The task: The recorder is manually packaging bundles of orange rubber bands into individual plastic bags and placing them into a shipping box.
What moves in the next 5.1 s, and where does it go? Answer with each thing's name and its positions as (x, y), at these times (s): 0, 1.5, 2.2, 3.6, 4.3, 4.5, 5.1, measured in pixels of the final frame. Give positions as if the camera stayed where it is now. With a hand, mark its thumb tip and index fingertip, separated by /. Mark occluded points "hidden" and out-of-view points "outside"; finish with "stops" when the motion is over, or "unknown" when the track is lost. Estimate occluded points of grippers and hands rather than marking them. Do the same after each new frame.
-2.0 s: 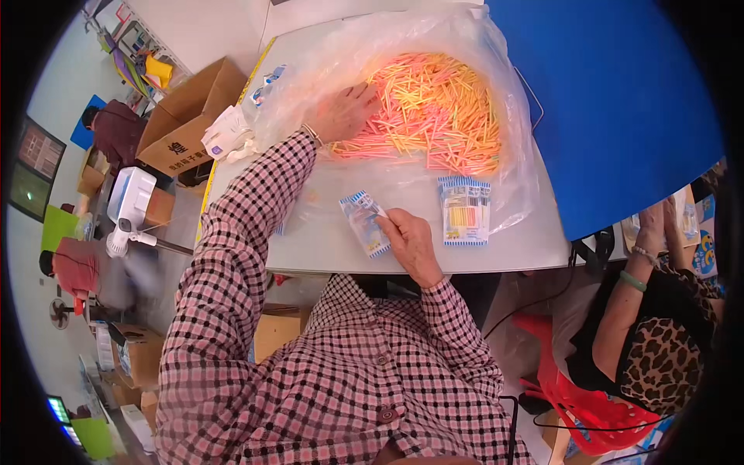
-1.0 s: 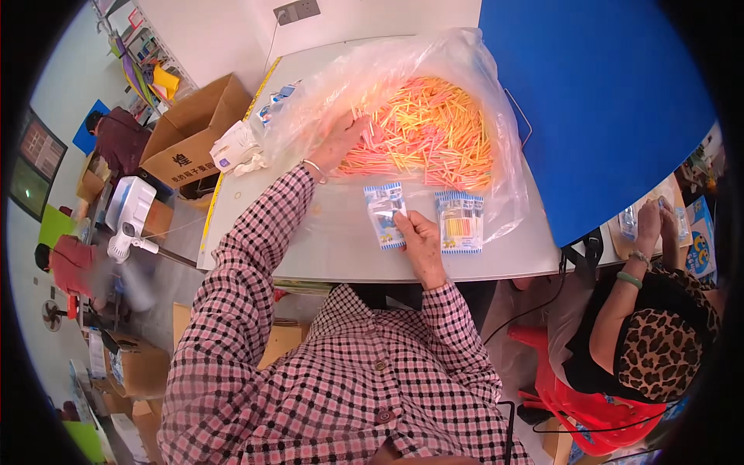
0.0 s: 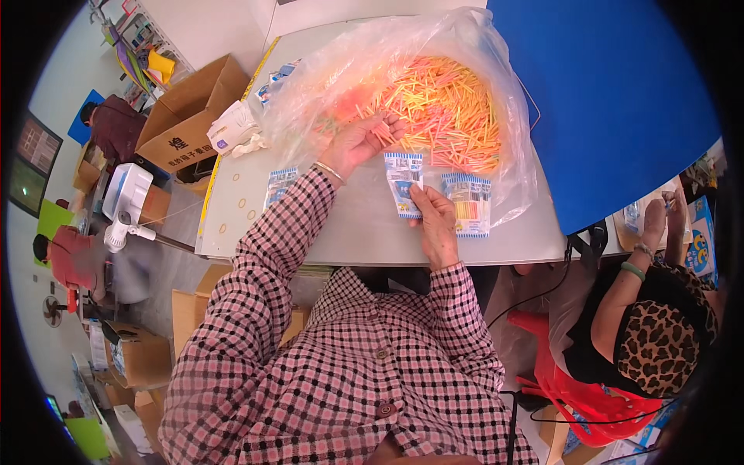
blue and white plastic packet: (405, 184) (395, 209) (396, 208) (396, 192) (397, 194) (401, 206) (453, 193)
bundle of pink sticks: (385, 131) (380, 154) (375, 160) hidden hidden hidden hidden
left hand: (380, 111)/(389, 116) (387, 141)/(408, 154) (382, 150)/(404, 163) (395, 145)/(411, 152) (391, 165)/(402, 160) (396, 181)/(407, 174) (393, 238)/(405, 231)
right hand: (415, 186)/(406, 197) (405, 209)/(394, 213) (410, 205)/(397, 207) (406, 194)/(401, 189) (408, 199)/(401, 192) (409, 201)/(397, 201) (464, 188)/(457, 182)

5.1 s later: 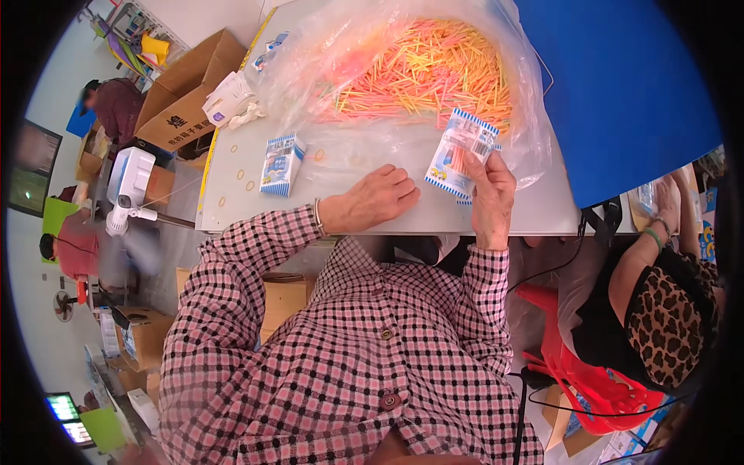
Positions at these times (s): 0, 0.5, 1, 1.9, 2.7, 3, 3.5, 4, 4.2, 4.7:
blue and white plastic packet: (460, 156) (432, 162) (422, 162) (413, 176) (402, 155) (408, 154) (401, 163) (461, 153) (480, 166) (477, 169)
left hand: (397, 205)/(411, 196) (378, 111)/(391, 101) (377, 94)/(383, 79) (413, 143)/(419, 131) (413, 154)/(414, 128) (410, 155)/(415, 124) (402, 170)/(408, 134) (403, 159)/(406, 110) (359, 152)/(361, 114) (285, 161)/(285, 140)
right hand: (472, 151)/(465, 144) (441, 163)/(441, 174) (430, 158)/(436, 179) (427, 163)/(414, 165) (414, 165)/(408, 173) (418, 169)/(410, 175) (410, 172)/(405, 177) (467, 168)/(469, 171) (485, 172)/(495, 167) (432, 169)/(446, 150)

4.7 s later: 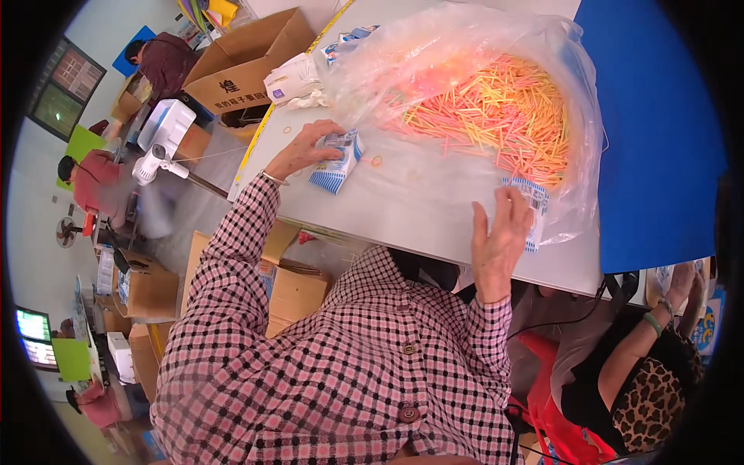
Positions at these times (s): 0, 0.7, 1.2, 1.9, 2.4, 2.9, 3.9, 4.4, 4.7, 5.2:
blue and white plastic packet: (336, 162) (332, 191) (341, 173) (427, 190) (439, 202) (433, 195) (428, 212) (446, 199) (432, 193) (466, 174)
bundle of yellow-orange sticks: hidden hidden hidden hidden hidden hidden hidden hidden (512, 66) (462, 101)
left hand: (340, 158)/(344, 136) (344, 128)/(343, 119) (349, 147)/(347, 130) (424, 170)/(430, 160) (434, 182)/(435, 177) (526, 107)/(503, 105) (564, 108)/(570, 107) (526, 94)/(522, 90) (518, 78)/(517, 82) (471, 99)/(475, 109)
right hand: (485, 206)/(502, 191) (366, 204)/(383, 188) (371, 194)/(378, 193) (436, 188)/(438, 181) (442, 197)/(445, 199) (440, 195)/(441, 195) (423, 190)/(428, 194) (444, 189)/(444, 191) (438, 193)/(439, 197) (472, 177)/(461, 182)

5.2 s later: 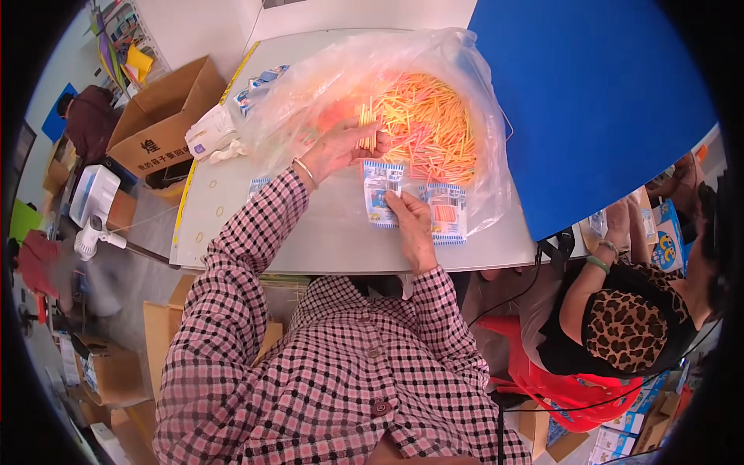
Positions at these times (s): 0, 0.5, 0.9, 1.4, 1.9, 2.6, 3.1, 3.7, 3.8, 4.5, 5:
blue and white plastic packet: (382, 193) (388, 194) (386, 197) (380, 213) (377, 224) (375, 228) (376, 208) (381, 203) (385, 202) (449, 213) (445, 214)
blue and white plastic packet: (259, 186) (259, 186) (259, 186) (259, 186) (259, 186) (259, 186) (259, 186) (259, 186) (259, 186) (259, 186) (263, 209)
bundle of yellow-orange sticks: (367, 127) (357, 116) (352, 117) (364, 143) (369, 163) (372, 167) (376, 213) (376, 211) (380, 210) hidden hidden
left hand: (376, 124)/(381, 132) (368, 129)/(362, 139) (359, 126)/(354, 131) (375, 140)/(388, 155) (379, 165)/(391, 177) (381, 178)/(390, 184) (376, 180)/(390, 170) (384, 189)/(391, 165) (382, 195)/(389, 170) (307, 188)/(311, 163) (264, 196)/(262, 182)
right hand: (389, 194)/(380, 200) (394, 193)/(383, 198) (393, 196)/(384, 201) (387, 211)/(381, 218) (384, 217)/(375, 226) (383, 221)/(373, 230) (387, 210)/(376, 211) (388, 207)/(379, 202) (392, 206)/(382, 199) (451, 219)/(454, 227) (459, 212)/(476, 202)

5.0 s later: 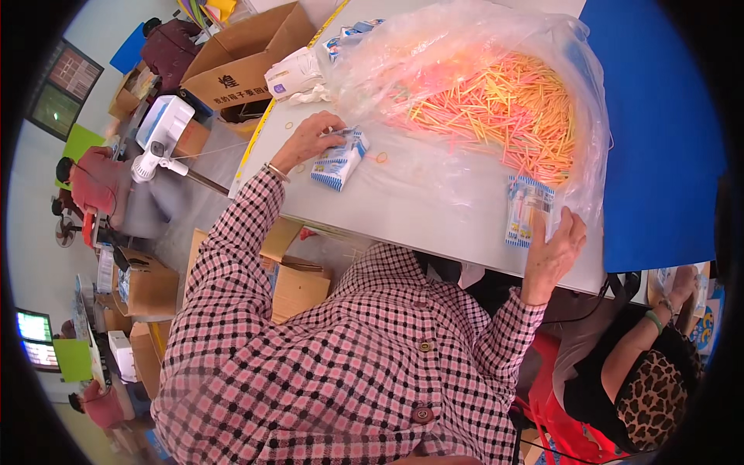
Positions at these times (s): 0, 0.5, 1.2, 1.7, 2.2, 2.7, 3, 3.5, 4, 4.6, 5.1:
blue and white plastic packet: (338, 159) (442, 177) (464, 186) (463, 188) (466, 196) (466, 199) (460, 188) (467, 185) (469, 186) (462, 203) (453, 213)
bundle of yellow-orange sticks: hidden hidden hidden hidden hidden hidden (522, 76) (439, 111) (441, 110) (440, 149) (430, 177)
left hand: (342, 146)/(343, 131) (440, 168)/(447, 152) (448, 172)/(445, 166) (508, 115)/(506, 108) (533, 100)/(526, 90) (521, 93)/(518, 85) (516, 97)/(504, 89) (448, 121)/(441, 134) (445, 122)/(433, 135) (433, 158)/(415, 165) (419, 183)/(404, 184)
right hand: (545, 215)/(564, 210) (433, 183)/(434, 176) (458, 188)/(465, 195) (461, 193)/(466, 203) (457, 192)/(460, 196) (456, 190)/(458, 194) (456, 189)/(459, 196) (468, 185)/(459, 186) (472, 187)/(463, 193) (473, 201)/(466, 210) (464, 211)/(458, 213)

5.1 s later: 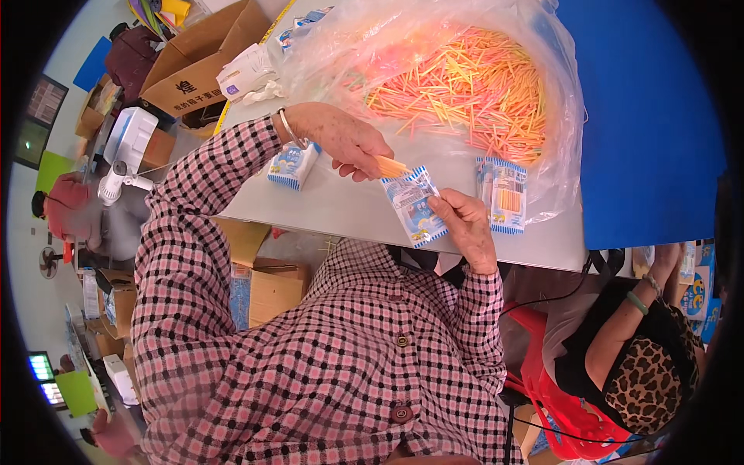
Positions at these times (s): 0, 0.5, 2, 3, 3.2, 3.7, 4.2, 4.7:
blue and white plastic packet: (416, 206) (415, 209) (430, 161) (431, 164) (428, 166) (427, 167) (428, 173) (414, 182)
bundle of yellow-orange sticks: (392, 167) (394, 177) (428, 172) (425, 175) (421, 179) (419, 180) (421, 181) (413, 191)
left hand: (380, 175)/(365, 176) (378, 189)/(371, 182) (436, 160)/(454, 128) (422, 166)/(441, 133) (425, 169)/(444, 135) (421, 172)/(446, 133) (423, 158)/(442, 134) (416, 147)/(412, 151)
right hand: (431, 199)/(425, 201) (428, 202)/(424, 203) (446, 169)/(434, 160) (441, 176)/(430, 169) (436, 180)/(427, 174) (429, 181)/(422, 171) (430, 183)/(422, 176) (423, 191)/(415, 186)

